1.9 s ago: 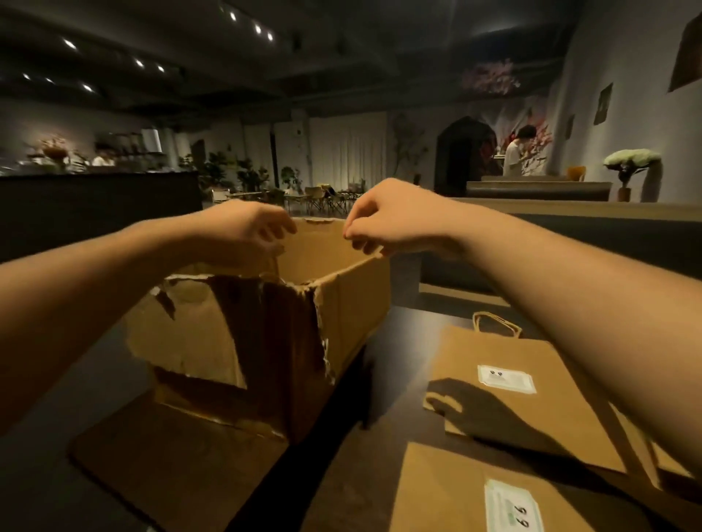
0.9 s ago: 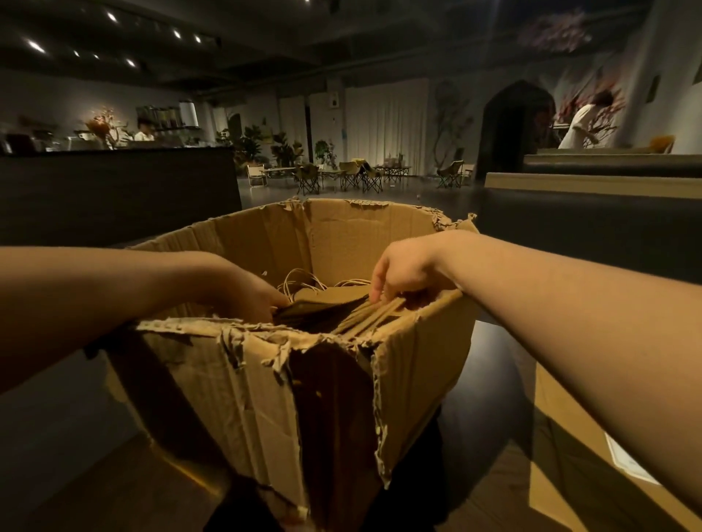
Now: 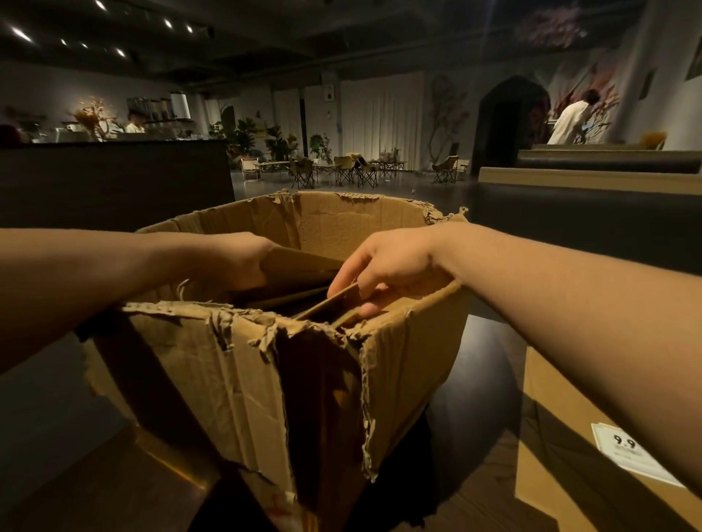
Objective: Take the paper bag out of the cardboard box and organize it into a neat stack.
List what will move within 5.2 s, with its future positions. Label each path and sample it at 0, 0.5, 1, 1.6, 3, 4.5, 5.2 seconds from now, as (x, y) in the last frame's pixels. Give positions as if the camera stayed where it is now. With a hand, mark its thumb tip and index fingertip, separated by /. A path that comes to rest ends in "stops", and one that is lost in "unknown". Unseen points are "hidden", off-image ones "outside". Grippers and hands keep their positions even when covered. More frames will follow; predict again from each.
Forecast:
bunch of brown paper bags: (313, 283) (300, 289) (365, 189) (332, 254) (371, 92) (496, 422) (502, 423)
right hand: (359, 293)/(333, 299) (325, 282)/(303, 285) (428, 137)/(422, 134) (334, 209)/(306, 183) (419, 76)/(425, 53) outside outside

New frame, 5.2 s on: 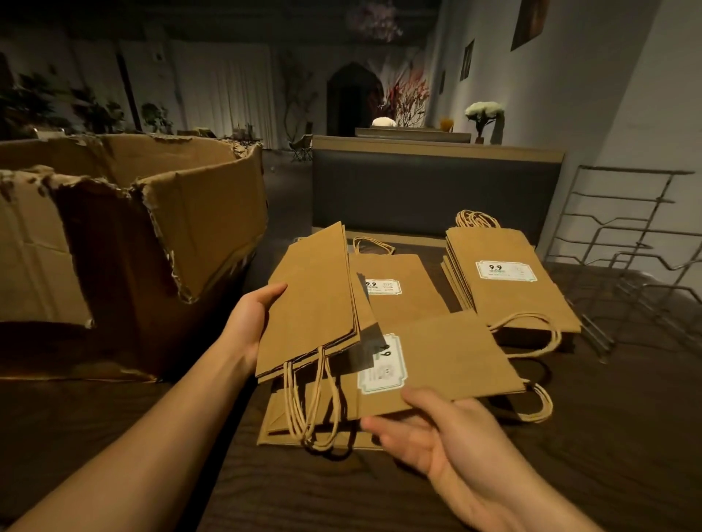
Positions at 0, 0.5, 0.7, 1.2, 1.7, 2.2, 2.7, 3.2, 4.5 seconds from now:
bunch of brown paper bags: (313, 302) (332, 302) (342, 307) (333, 317) (335, 334) (355, 325) (341, 335) (346, 302) (342, 285)
brown paper bag with label: (422, 362) (412, 393) stops
left hand: (291, 285)/(304, 292) (317, 287)/(320, 283) (328, 286)/(324, 277) (310, 283)/(320, 283) (310, 286)/(317, 284) (313, 278)/(325, 280) (306, 292)/(316, 297) (326, 292)/(329, 282) (310, 271)/(312, 264)
right hand: (390, 391)/(375, 398) (376, 286)/(380, 287) (370, 287)/(382, 282) (452, 268)/(443, 263) (457, 255)/(448, 251) (391, 304)/(392, 300) (497, 219)/(502, 218) (408, 302)/(392, 277) (397, 301)/(390, 308)

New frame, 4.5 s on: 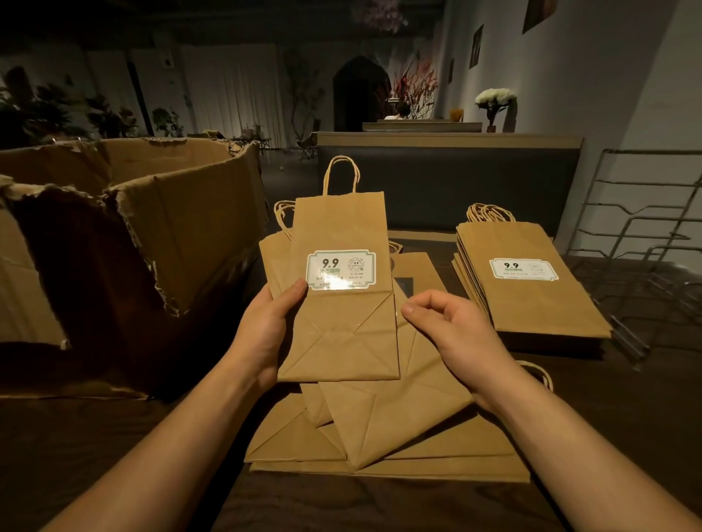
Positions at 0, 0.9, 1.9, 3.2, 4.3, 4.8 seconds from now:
bunch of brown paper bags: (342, 291) (317, 292) (344, 325) (367, 270) (401, 435) hidden
stack of brown paper bags: (395, 463) (395, 463) (395, 463) (395, 463) (412, 465) (425, 443)
left hand: (307, 277)/(310, 268) (287, 281)/(293, 279) (321, 301)/(330, 297) (369, 345)/(348, 299) (346, 418)/(340, 366) (349, 386)/(365, 333)
right hand: (403, 307)/(395, 315) (471, 268)/(470, 234) (493, 228)/(496, 217) (400, 268)/(392, 266) (469, 434)/(438, 349) (456, 409)/(433, 351)

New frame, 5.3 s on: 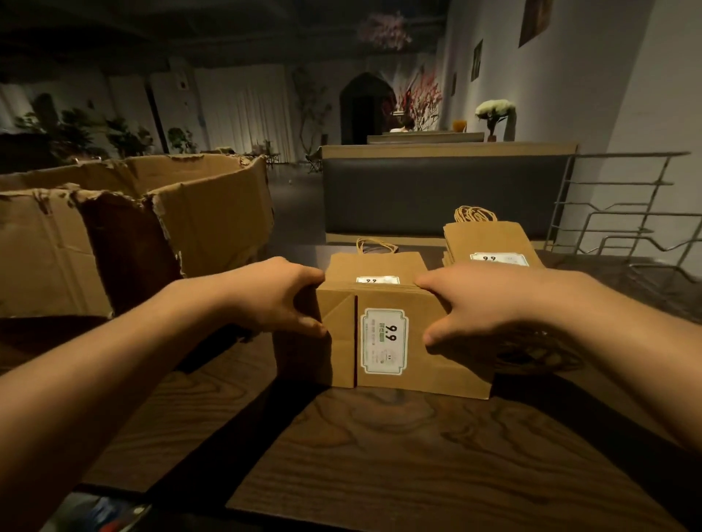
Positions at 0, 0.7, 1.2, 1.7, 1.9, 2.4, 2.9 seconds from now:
stack of brown paper bags: (384, 340) (379, 339) (376, 308) (384, 337) (388, 326) (393, 353) (386, 388)
left hand: (330, 327)/(335, 303) (325, 321)/(333, 305) (324, 312)/(334, 285) (331, 334)/(342, 301) (334, 328)/(341, 295) (326, 348)/(343, 322) (339, 367)/(349, 315)
right hand: (415, 342)/(405, 304) (405, 335)/(390, 299) (416, 325)/(407, 290) (426, 349)/(411, 313) (431, 341)/(421, 309) (435, 339)/(419, 326) (408, 369)/(400, 328)

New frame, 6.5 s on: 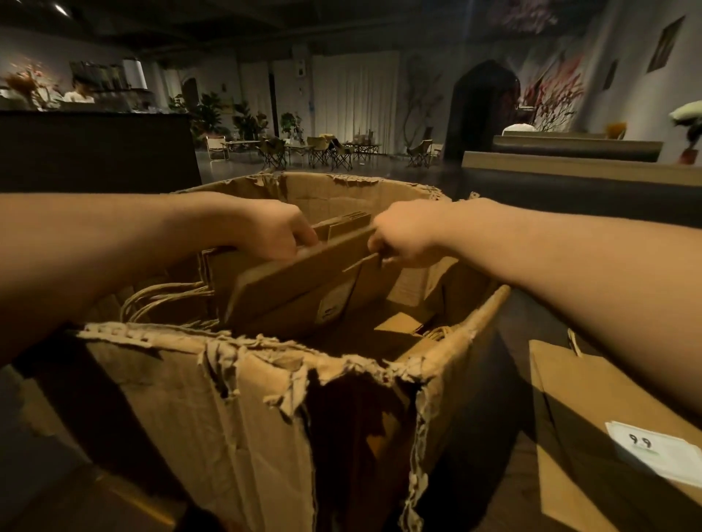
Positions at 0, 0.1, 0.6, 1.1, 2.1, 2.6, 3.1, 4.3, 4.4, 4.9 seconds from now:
thick bunch of brown paper bags: (318, 280) (318, 275) (342, 214) outside outside outside outside outside outside outside
left hand: (285, 255)/(322, 260) (295, 241)/(323, 250) (314, 164)/(334, 180) outside outside/(687, 431) unknown
right hand: (385, 258)/(375, 258) (385, 223)/(364, 226) (431, 137)/(415, 130) unknown

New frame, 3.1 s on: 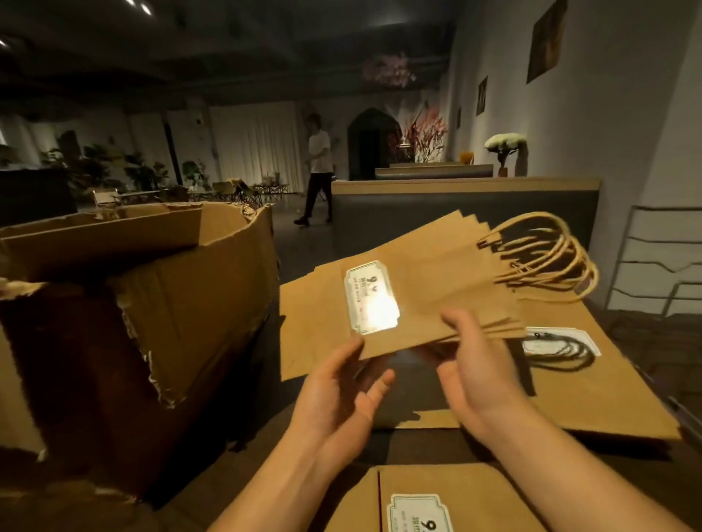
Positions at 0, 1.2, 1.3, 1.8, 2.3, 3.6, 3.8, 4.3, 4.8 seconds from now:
thick bunch of brown paper bags: (395, 296) (408, 371) (410, 367) (417, 372) (418, 366) (402, 312) (410, 291) (407, 337) (410, 339)
left hand: (364, 342)/(370, 331) (365, 342)/(387, 345) (353, 335)/(380, 339) (359, 339)/(366, 336) (348, 335)/(358, 334) (368, 339)/(355, 304) (377, 349)/(361, 305) (402, 387)/(388, 333) (411, 404)/(404, 355)
right hand: (436, 304)/(425, 298) (424, 328)/(414, 323) (429, 324)/(422, 316) (435, 325)/(425, 325) (475, 305)/(464, 305) (424, 322)/(416, 293) (432, 318)/(429, 283) (430, 322)/(429, 296) (424, 319)/(417, 307)

